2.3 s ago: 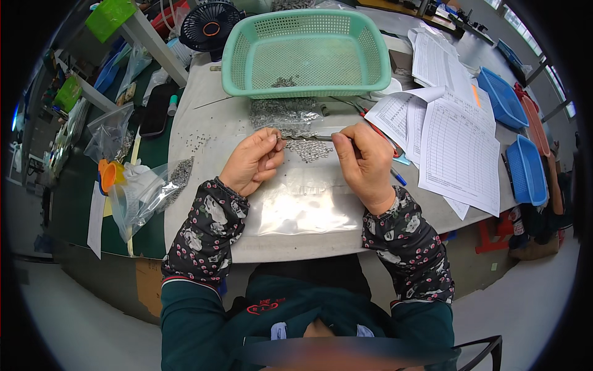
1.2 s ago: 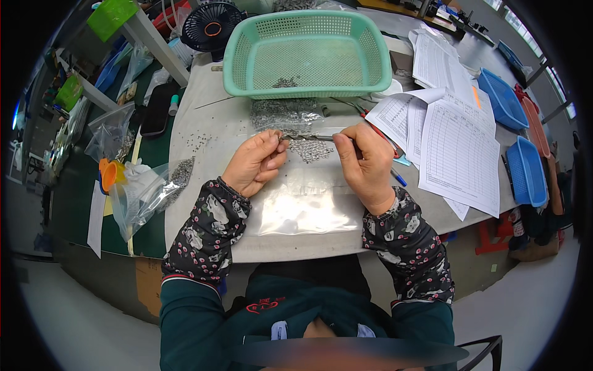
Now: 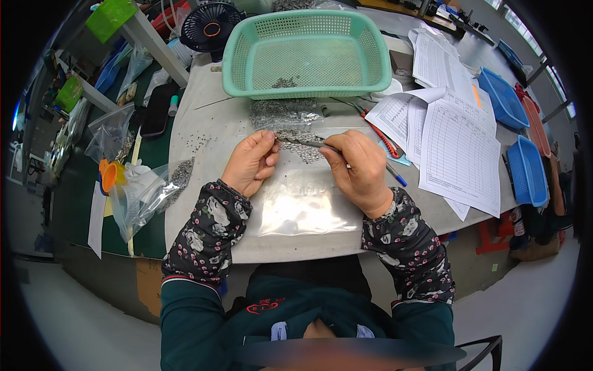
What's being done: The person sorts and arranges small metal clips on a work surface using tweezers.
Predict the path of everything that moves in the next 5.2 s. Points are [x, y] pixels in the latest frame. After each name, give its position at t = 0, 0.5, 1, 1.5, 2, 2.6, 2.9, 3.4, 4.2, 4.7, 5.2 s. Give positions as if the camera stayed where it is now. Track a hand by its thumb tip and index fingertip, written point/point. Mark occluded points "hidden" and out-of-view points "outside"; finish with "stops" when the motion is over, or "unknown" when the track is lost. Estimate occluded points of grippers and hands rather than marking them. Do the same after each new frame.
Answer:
metal drill bit: [310, 144] [310, 144] [313, 143] [313, 145] [316, 146] [318, 139] [317, 143] [339, 129] [341, 129] [343, 128] [322, 135]
left hand: [270, 133]/[276, 139] [269, 131]/[274, 140] [271, 132]/[274, 139] [273, 135]/[274, 139] [277, 135]/[277, 140] [271, 130]/[274, 137] [275, 133]/[277, 140] [281, 129]/[284, 134] [300, 151]/[297, 149] [301, 150]/[298, 145] [272, 129]/[276, 133]
right hand: [323, 152]/[331, 145] [324, 150]/[331, 144] [325, 148]/[332, 143] [325, 149]/[333, 145] [330, 148]/[346, 157] [333, 145]/[340, 140] [329, 146]/[340, 145] [361, 125]/[373, 150] unknown

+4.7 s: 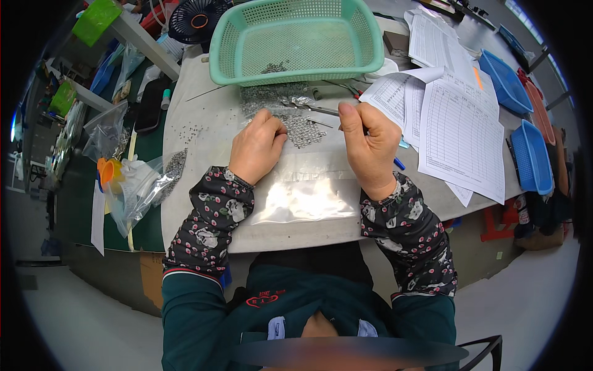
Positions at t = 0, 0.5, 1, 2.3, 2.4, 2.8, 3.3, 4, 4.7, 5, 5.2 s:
metal drill bit: [317, 109] [291, 117] [298, 118] [298, 125] [301, 120] [299, 115] [304, 122] [348, 104] [328, 102] [310, 107] [300, 108]
left hand: [282, 136]/[278, 130] [247, 116]/[251, 120] [253, 117]/[257, 121] [257, 121]/[258, 120] [257, 118]/[259, 119] [252, 115]/[258, 115] [261, 120]/[264, 119] [281, 85]/[276, 82] [292, 134]/[290, 131] [261, 115]/[264, 117] [253, 111]/[259, 113]
right hand: [339, 107]/[352, 128] [313, 121]/[322, 121] [314, 124]/[324, 122] [316, 119]/[333, 141] [323, 115]/[336, 135] [318, 122]/[324, 118] [321, 122]/[337, 137] [371, 101]/[380, 128] [352, 99]/[362, 122] [333, 105]/[345, 121] [325, 107]/[337, 119]

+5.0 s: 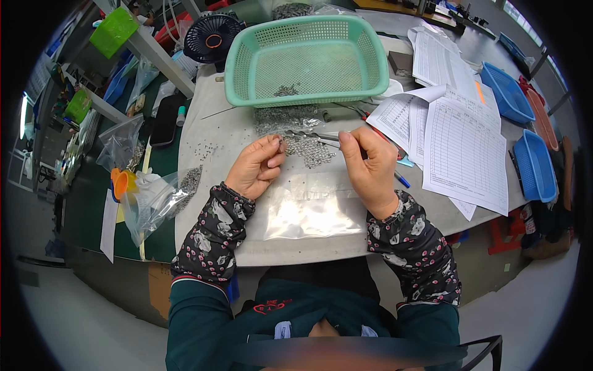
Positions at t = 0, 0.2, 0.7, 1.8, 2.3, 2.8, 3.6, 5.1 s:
metal drill bit: [320, 136] [312, 138] hidden [311, 145] [313, 146] [312, 142] [309, 144] [315, 138]

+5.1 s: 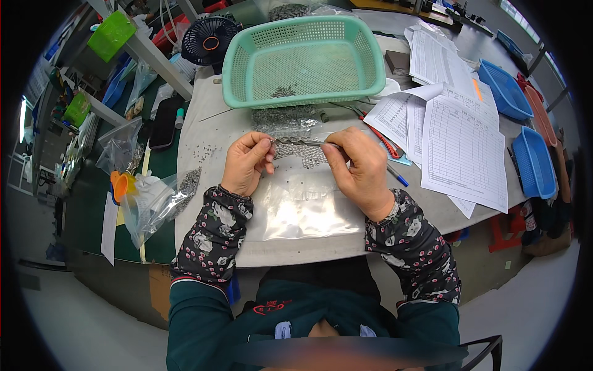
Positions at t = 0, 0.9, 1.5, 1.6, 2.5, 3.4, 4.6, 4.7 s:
metal drill bit: [308, 143] [304, 147] [304, 147] [304, 147] [337, 131] [336, 140] [298, 176] [299, 175]
left hand: [266, 140]/[270, 139] [263, 140]/[272, 139] [265, 141]/[270, 140] [265, 142]/[270, 140] [272, 107]/[271, 107] [306, 173]/[305, 169] [226, 150]/[224, 146] [224, 137]/[223, 133]
right hand: [326, 148]/[333, 146] [319, 154]/[324, 149] [319, 154]/[324, 150] [319, 153]/[326, 151] [359, 130]/[364, 152] [360, 138]/[358, 154] [307, 176]/[308, 182] [307, 175]/[309, 181]

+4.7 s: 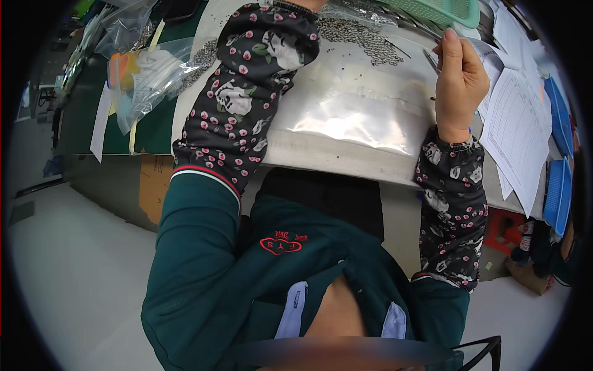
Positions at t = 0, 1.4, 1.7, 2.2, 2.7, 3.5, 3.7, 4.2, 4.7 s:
metal drill bit: [426, 31] [471, 16] [468, 6] outside outside outside outside outside outside
small metal clip: hidden hidden [381, 7] outside outside outside outside outside outside
left hand: outside [360, 70]/[357, 62] [379, 5]/[379, 3] outside outside outside outside outside outside
right hand: [444, 34]/[433, 46] [500, 31]/[499, 62] [492, 18]/[496, 42] [454, 3]/[460, 18] [460, 6]/[466, 17] [462, 9]/[468, 14] [464, 10]/[472, 12] stops

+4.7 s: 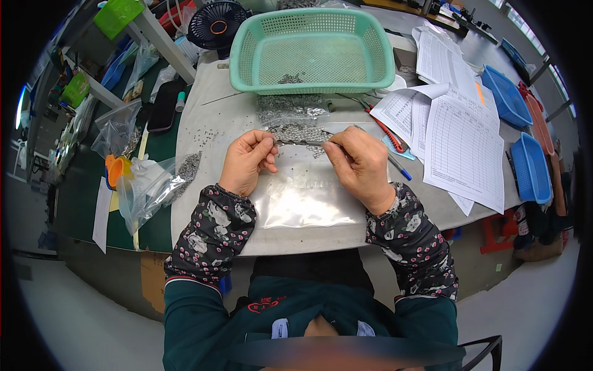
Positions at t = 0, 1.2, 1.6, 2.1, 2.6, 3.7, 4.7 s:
metal drill bit: [309, 144] [342, 125] [345, 125] [330, 126] [310, 131] [308, 135] [314, 135]
left hand: [269, 138]/[274, 139] [273, 114]/[276, 115] [275, 100]/[273, 100] [277, 149]/[276, 145] [272, 141]/[271, 137] [271, 137]/[276, 133] [275, 131]/[281, 133]
right hand: [329, 143]/[333, 144] [365, 125]/[364, 132] [367, 125]/[365, 132] [350, 125]/[351, 131] [333, 131]/[337, 133] [324, 138]/[328, 135] [330, 139]/[333, 135]

